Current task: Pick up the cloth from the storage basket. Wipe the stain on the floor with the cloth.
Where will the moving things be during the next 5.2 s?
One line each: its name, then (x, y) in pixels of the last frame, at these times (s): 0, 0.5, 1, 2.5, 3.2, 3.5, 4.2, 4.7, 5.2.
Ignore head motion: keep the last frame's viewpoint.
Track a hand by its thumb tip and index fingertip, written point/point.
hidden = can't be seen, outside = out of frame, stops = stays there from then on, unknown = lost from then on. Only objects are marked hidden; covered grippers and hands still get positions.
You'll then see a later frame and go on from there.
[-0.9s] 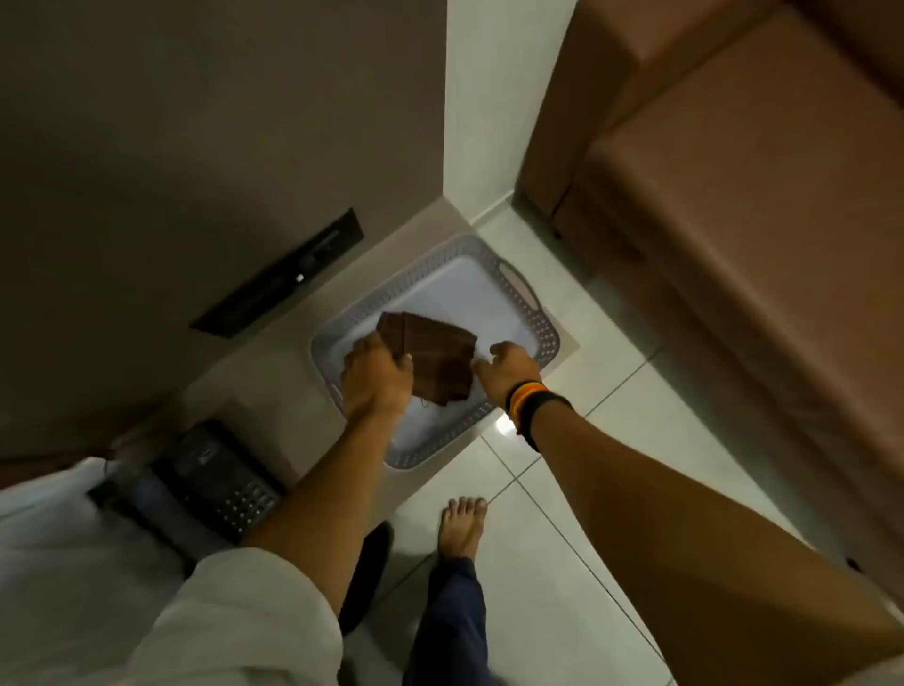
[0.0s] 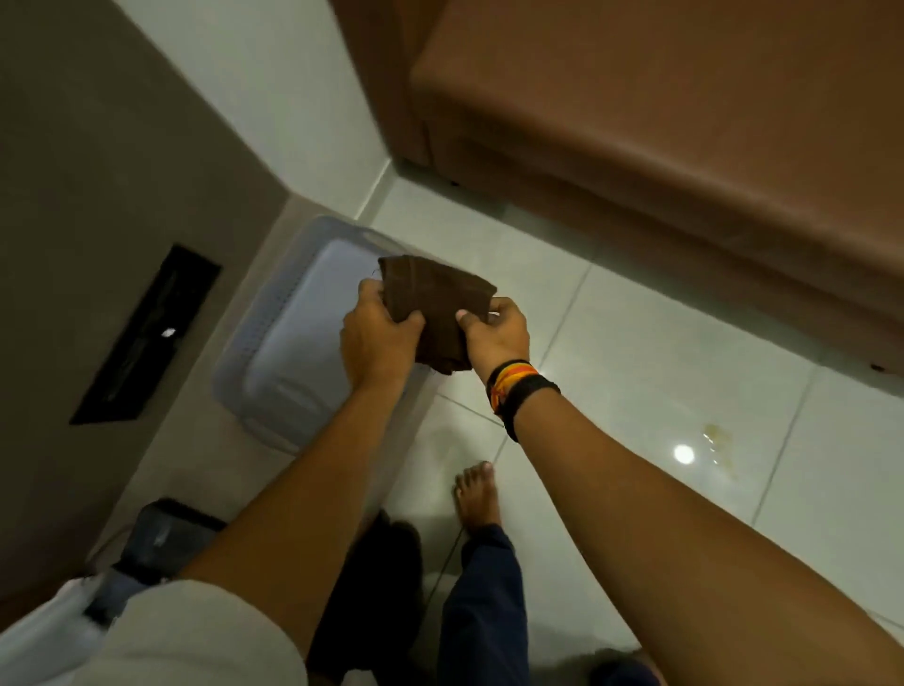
folded dark brown cloth: (436, 310) (724, 480) (695, 508) (739, 471) (723, 423) (687, 471) (674, 462) (640, 461) (628, 518)
left hand: (418, 315)/(392, 300) (713, 477)/(690, 453) (673, 496)/(656, 466) (647, 477)/(653, 399) (645, 476)/(651, 399) (644, 468)/(636, 392) (608, 459)/(606, 383) (607, 461)/(609, 386) (629, 507)/(609, 480)
right hand: (463, 313)/(473, 307) (753, 492)/(755, 490) (724, 522)/(740, 532) (728, 451)/(755, 447) (707, 402)/(735, 398) (666, 461)/(680, 441) (653, 453)/(665, 434) (617, 452)/(634, 431) (633, 527)/(644, 541)

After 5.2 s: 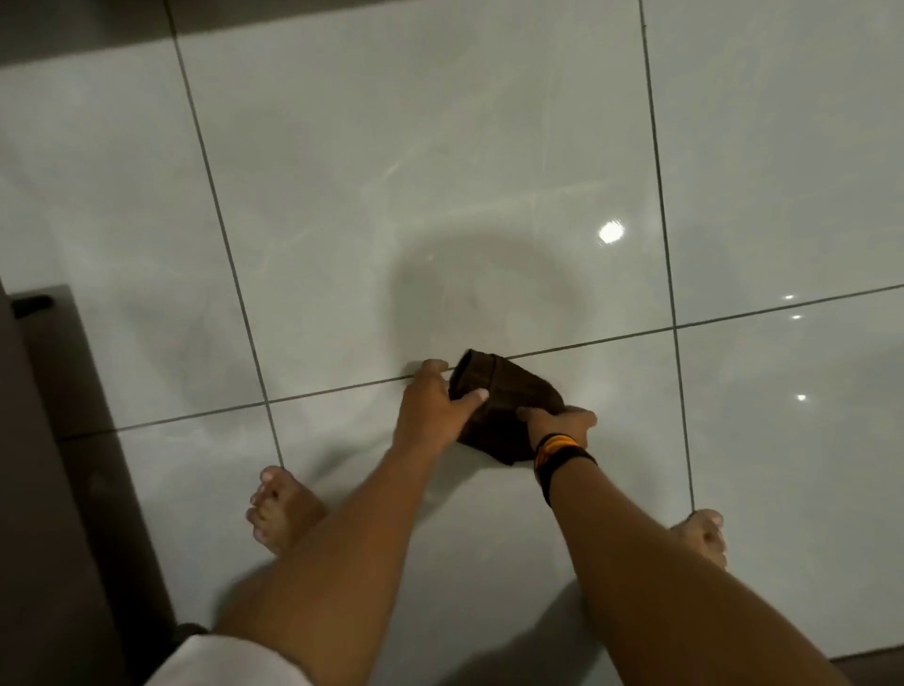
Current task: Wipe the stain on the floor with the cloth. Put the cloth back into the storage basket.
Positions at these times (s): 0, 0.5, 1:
folded dark brown cloth: (506, 405) (452, 417) hidden
left hand: (490, 395)/(452, 370) (404, 409)/(399, 404) unknown
right hand: (520, 411)/(551, 414) (477, 413)/(493, 394) unknown

